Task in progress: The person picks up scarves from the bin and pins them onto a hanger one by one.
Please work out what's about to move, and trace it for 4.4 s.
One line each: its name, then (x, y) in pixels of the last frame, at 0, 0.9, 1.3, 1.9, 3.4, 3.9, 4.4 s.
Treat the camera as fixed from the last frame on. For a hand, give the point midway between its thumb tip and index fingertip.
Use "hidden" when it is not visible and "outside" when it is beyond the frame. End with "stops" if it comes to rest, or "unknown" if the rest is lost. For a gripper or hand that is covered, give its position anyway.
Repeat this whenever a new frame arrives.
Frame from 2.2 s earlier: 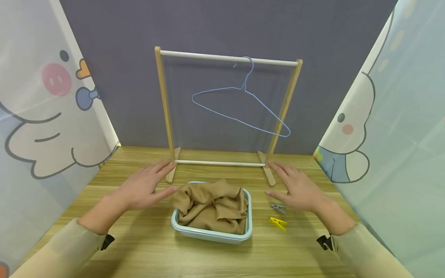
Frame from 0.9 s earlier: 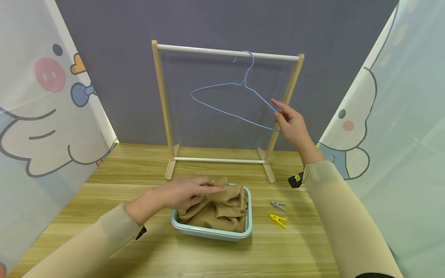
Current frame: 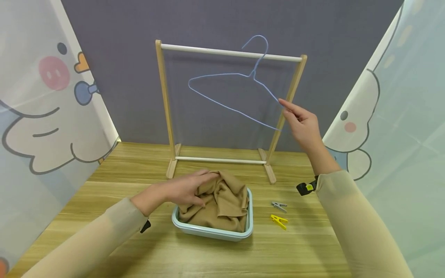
light blue wire hanger: (245, 90) (239, 126) (237, 128) (233, 135) (225, 141) (229, 139) (231, 139)
tan fringed scarf: (215, 204) (215, 202) (215, 198) (217, 193) (218, 181) (217, 186) (218, 187)
left hand: (212, 192) (213, 180) (215, 174) (221, 166) (219, 148) (208, 159) (194, 172)
right hand: (284, 103) (275, 135) (275, 138) (270, 144) (262, 154) (267, 151) (270, 150)

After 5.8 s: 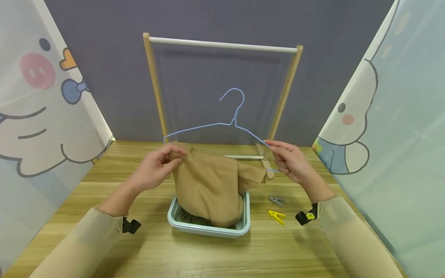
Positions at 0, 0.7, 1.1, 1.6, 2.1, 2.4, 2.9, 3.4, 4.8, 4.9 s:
light blue wire hanger: (230, 133) (232, 130) (233, 127) (225, 127) (220, 126) (217, 127) (219, 128) (219, 125) (222, 121) (220, 121)
left hand: (180, 160) (170, 151) (167, 142) (241, 171) (245, 152) (246, 142) (234, 165) (229, 134) (221, 154) (229, 156)
right hand: (269, 145) (273, 143) (272, 142) (266, 140) (261, 140) (258, 142) (261, 140) (261, 140) (268, 129) (266, 129)

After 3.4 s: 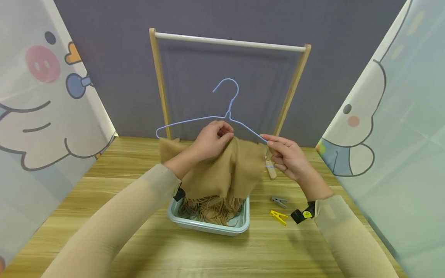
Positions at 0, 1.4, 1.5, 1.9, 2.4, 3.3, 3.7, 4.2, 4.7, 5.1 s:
light blue wire hanger: (225, 124) (228, 120) (225, 120) (223, 119) (220, 121) (244, 114) (243, 116) (244, 115) (243, 114) (230, 118)
tan fringed scarf: (219, 177) (217, 176) (216, 176) (219, 180) (220, 183) (227, 172) (227, 171) (226, 168) (226, 169) (222, 174)
left hand: (234, 132) (226, 153) (233, 155) (260, 161) (266, 163) (180, 150) (187, 155) (179, 132) (184, 141) (231, 153)
right hand: (267, 140) (274, 128) (272, 129) (269, 131) (266, 131) (292, 128) (290, 129) (291, 129) (291, 127) (278, 128)

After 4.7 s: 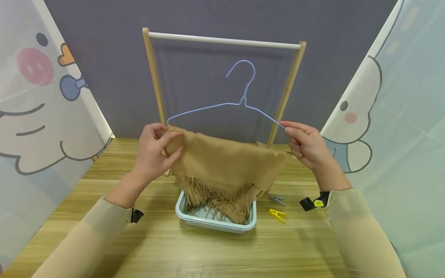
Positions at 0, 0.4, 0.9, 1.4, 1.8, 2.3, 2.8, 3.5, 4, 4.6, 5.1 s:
light blue wire hanger: (238, 114) (226, 117) (224, 119) (224, 119) (228, 119) (227, 120) (227, 120) (226, 116) (223, 113) stops
tan fringed scarf: (223, 168) (219, 174) (219, 176) (219, 177) (220, 176) (218, 175) (218, 174) stops
left hand: (180, 141) (227, 153) (239, 154) (237, 154) (199, 140) (176, 118) (179, 119) (178, 116) stops
right hand: (287, 125) (274, 126) (271, 128) (271, 127) (275, 129) (275, 129) (275, 129) (285, 126) (286, 175) (282, 203) (281, 206)

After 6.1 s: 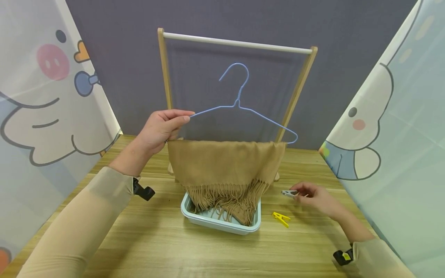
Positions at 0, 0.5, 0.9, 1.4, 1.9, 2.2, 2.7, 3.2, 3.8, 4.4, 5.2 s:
light blue wire hanger: (235, 115) (235, 115) (235, 116) (240, 118) (242, 119) (243, 120) (244, 120) (243, 119) (242, 120) (238, 117) (237, 117)
gray clothespin: (290, 193) (292, 176) (274, 164) (241, 143) (213, 133) (202, 138) (197, 142) (197, 144) (195, 142) (191, 141) (190, 141)
left hand: (187, 115) (188, 115) (188, 115) (193, 117) (195, 118) (196, 119) (197, 120) (197, 120) (195, 121) (191, 119) (189, 119)
right hand: (296, 198) (296, 175) (280, 166) (244, 143) (212, 132) (201, 134) (195, 137) (191, 141) (204, 139) (268, 183) (288, 226)

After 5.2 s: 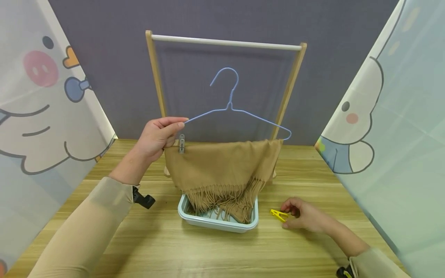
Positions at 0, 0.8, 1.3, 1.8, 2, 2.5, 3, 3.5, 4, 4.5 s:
yellow clothespin: (280, 215) (287, 191) (292, 155) (280, 139) (274, 139) (270, 140) (270, 140) (268, 140) (271, 142) (276, 146)
right hand: (284, 223) (292, 195) (298, 155) (286, 139) (281, 136) (275, 137) (272, 136) (283, 134) (277, 128) (275, 128)

